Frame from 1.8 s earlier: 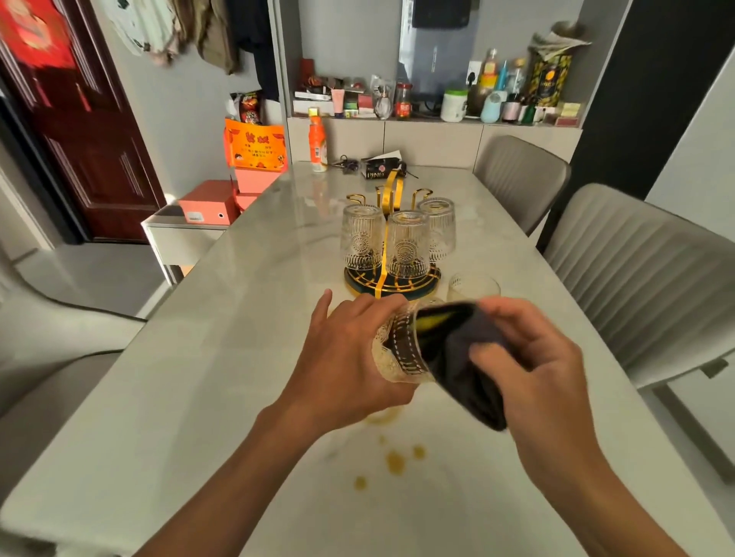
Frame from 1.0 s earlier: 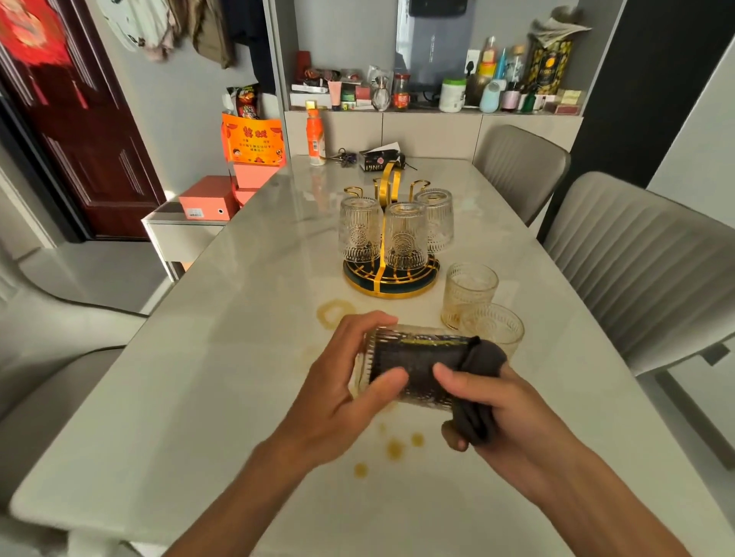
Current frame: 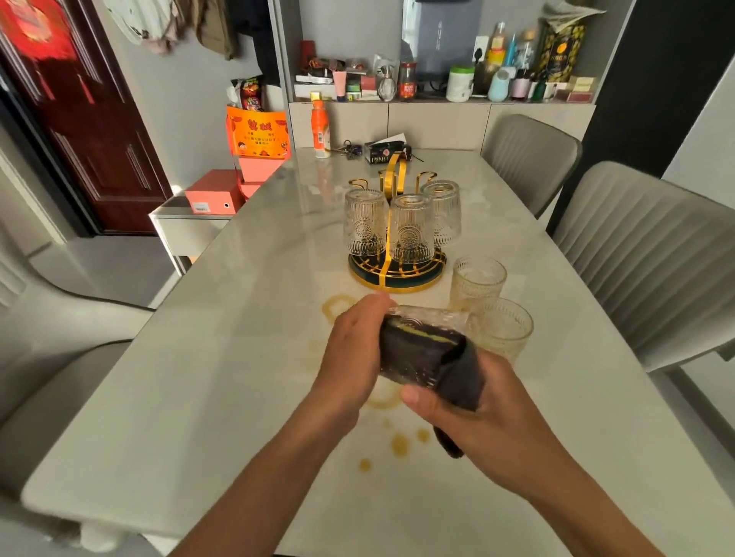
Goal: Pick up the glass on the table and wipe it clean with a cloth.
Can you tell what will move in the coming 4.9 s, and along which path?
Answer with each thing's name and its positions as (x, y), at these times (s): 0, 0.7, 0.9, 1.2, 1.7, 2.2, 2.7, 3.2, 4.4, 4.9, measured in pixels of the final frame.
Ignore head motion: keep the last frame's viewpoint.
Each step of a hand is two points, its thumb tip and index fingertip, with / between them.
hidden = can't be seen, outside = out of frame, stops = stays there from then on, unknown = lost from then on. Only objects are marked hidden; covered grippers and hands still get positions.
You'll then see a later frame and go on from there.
clear patterned glass: (423, 339) (419, 327) (417, 322) (412, 321) (414, 324) (414, 327) (407, 317) (415, 323) (406, 373) (363, 345)
dark gray cloth: (436, 365) (441, 350) (441, 342) (419, 352) (441, 341) (436, 344) (419, 347) (450, 326) (452, 308) (391, 377)
left hand: (387, 293)/(403, 324) (369, 290)/(397, 308) (385, 278)/(401, 298) (383, 294)/(393, 315) (382, 281)/(398, 296) (378, 284)/(390, 297) (392, 287)/(403, 313) (400, 285)/(393, 271) (406, 364)/(395, 311) (366, 299)/(371, 308)
right hand: (395, 393)/(391, 359) (398, 370)/(393, 340) (399, 353)/(403, 332) (385, 378)/(384, 336) (402, 346)/(409, 332) (391, 364)/(397, 333) (383, 375)/(379, 334) (431, 330)/(427, 315) (440, 294)/(437, 275) (381, 372)/(401, 298)

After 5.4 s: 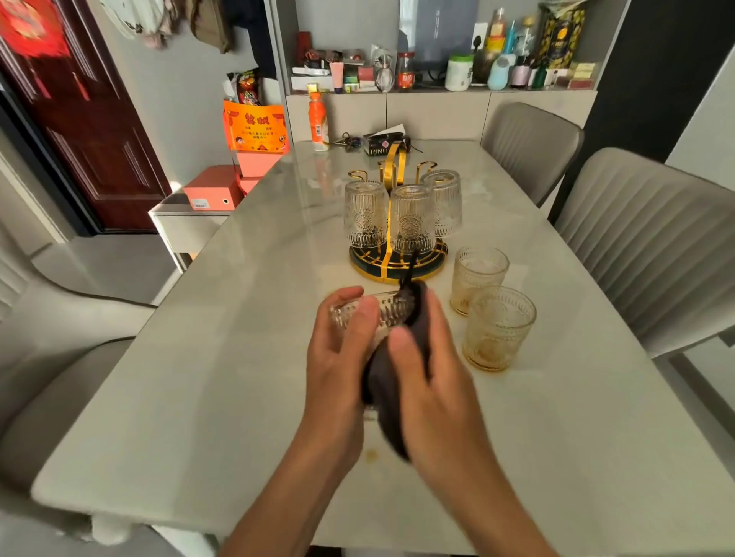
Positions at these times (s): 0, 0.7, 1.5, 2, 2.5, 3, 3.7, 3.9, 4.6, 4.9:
clear patterned glass: (372, 339) (390, 363) (377, 343) (399, 368) (383, 360) (400, 368) (384, 359) (401, 361) (374, 329) (410, 352)
dark gray cloth: (393, 368) (426, 351) (406, 370) (435, 351) (415, 353) (436, 347) (420, 343) (432, 344) (423, 390) (470, 376)
left hand: (388, 297)/(378, 293) (395, 311)/(385, 294) (369, 306)/(398, 306) (409, 325)/(405, 316) (383, 317)/(423, 321) (397, 310)/(410, 310) (361, 308)/(419, 311) (398, 314)/(425, 316) (420, 349)/(371, 283) (413, 345)/(392, 312)
right hand: (392, 326)/(417, 274) (437, 292)/(404, 282) (387, 355)/(422, 281) (442, 288)/(440, 256) (400, 322)/(439, 258) (450, 294)/(435, 263) (419, 314)/(435, 268) (441, 309)/(459, 266) (451, 351)/(409, 331) (492, 350)/(443, 324)

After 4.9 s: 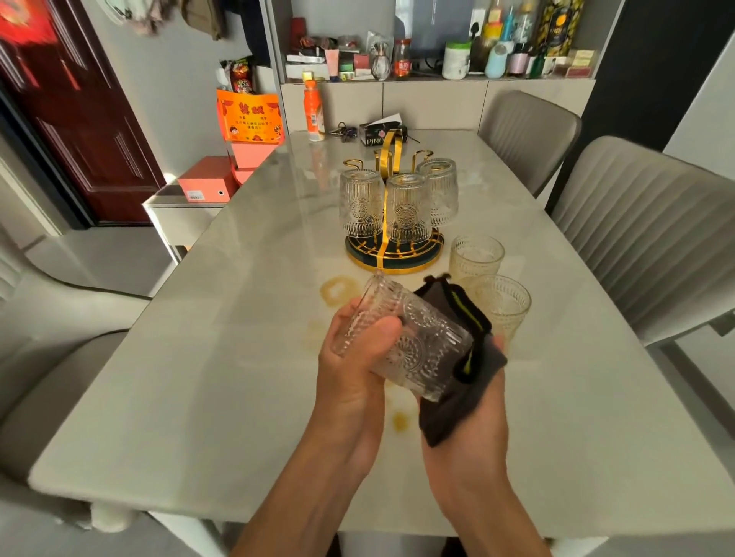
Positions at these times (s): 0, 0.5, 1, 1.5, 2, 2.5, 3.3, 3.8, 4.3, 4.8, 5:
clear patterned glass: (404, 339) (387, 332) (358, 317) (387, 365) (390, 356) (399, 349) (401, 333) (394, 338) (387, 337) (389, 315) (415, 307)
dark gray cloth: (464, 362) (460, 335) (423, 326) (447, 347) (429, 352) (438, 330) (442, 332) (417, 378) (414, 359) (427, 317) (407, 356)
left hand: (406, 331)/(386, 300) (379, 297)/(409, 288) (328, 281)/(392, 271) (425, 403)/(388, 329) (436, 411)/(392, 300) (372, 286)/(391, 303) (356, 270)/(374, 288) (344, 303)/(370, 306) (353, 277)/(367, 304) (366, 249)/(384, 276) (388, 280)/(396, 254)
right hand: (486, 336)/(437, 311) (481, 299)/(447, 285) (448, 318)/(437, 273) (480, 309)/(431, 298) (408, 347)/(394, 333) (422, 321)/(413, 310) (429, 306)/(412, 295) (416, 335)/(395, 326) (409, 330)/(393, 312) (422, 299)/(414, 284) (414, 312)/(400, 302)

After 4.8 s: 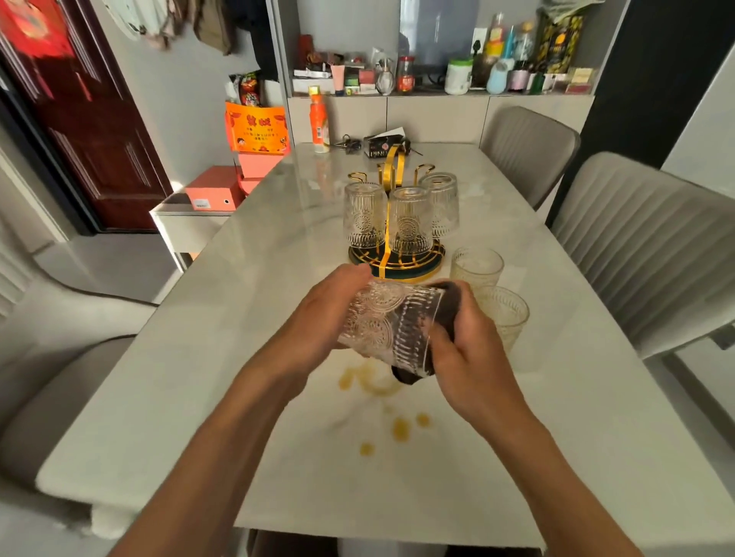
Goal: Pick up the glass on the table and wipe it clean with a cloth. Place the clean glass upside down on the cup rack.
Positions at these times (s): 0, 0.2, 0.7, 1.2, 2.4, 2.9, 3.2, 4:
clear patterned glass: (390, 325) (416, 318) (309, 268) (331, 153) (364, 184) (354, 183) stops
clear patterned glass: (504, 316) (504, 316) (504, 316) (504, 316) (504, 316) (500, 319) (506, 318) (394, 324)
dark gray cloth: (427, 327) (407, 365) (426, 286) (371, 305) (439, 305) (584, 365) (554, 362) (443, 350)
left hand: (369, 261)/(385, 287) (389, 291)/(398, 266) (283, 240)/(283, 244) (348, 127)/(316, 116) (387, 169)/(376, 156) (521, 362)/(472, 305) (528, 343)/(481, 310) (438, 365)/(405, 298)
right hand: (422, 310)/(415, 295) (415, 322)/(401, 312) (437, 266)/(440, 255) (395, 280)/(374, 279) (470, 300)/(437, 286) (624, 387)/(573, 346) unknown

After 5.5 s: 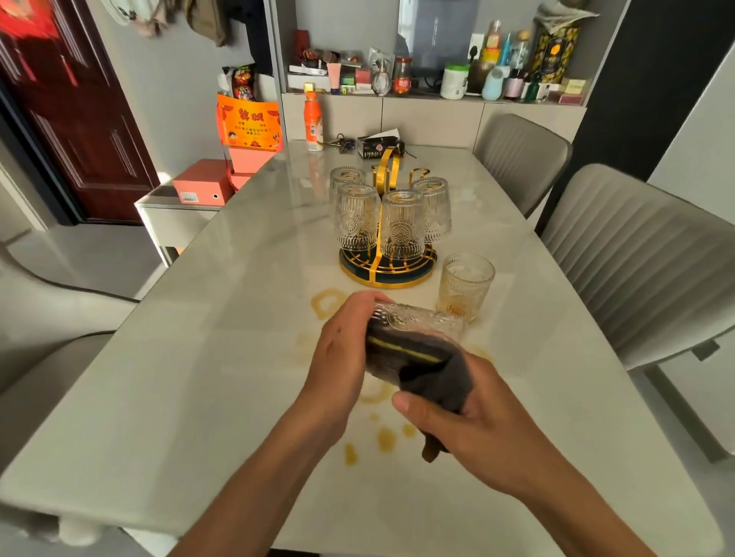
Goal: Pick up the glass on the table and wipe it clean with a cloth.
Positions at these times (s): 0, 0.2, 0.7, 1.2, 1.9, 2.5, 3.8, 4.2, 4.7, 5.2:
clear patterned glass: (413, 339) (395, 348) (397, 353) (407, 332) (402, 330) (396, 331) (422, 311) (414, 321) (388, 336) (386, 340)
dark gray cloth: (425, 370) (437, 365) (423, 370) (410, 364) (420, 354) (436, 349) (408, 340) (411, 348) (424, 345) (420, 347)
left hand: (370, 295)/(400, 312) (375, 315)/(387, 306) (359, 311)/(381, 315) (367, 291)/(390, 311) (361, 278)/(390, 300) (363, 291)/(381, 280) (379, 264)/(399, 284) (377, 277)/(395, 307) (355, 297)/(370, 291) (362, 297)/(375, 299)
right hand: (390, 397)/(383, 352) (407, 372)/(416, 359) (384, 388)/(380, 363) (381, 395)/(377, 364) (380, 380)/(382, 348) (395, 349)/(403, 329) (381, 367)/(377, 320) (382, 378)/(378, 334) (382, 353)/(392, 332) (379, 360)/(386, 341)

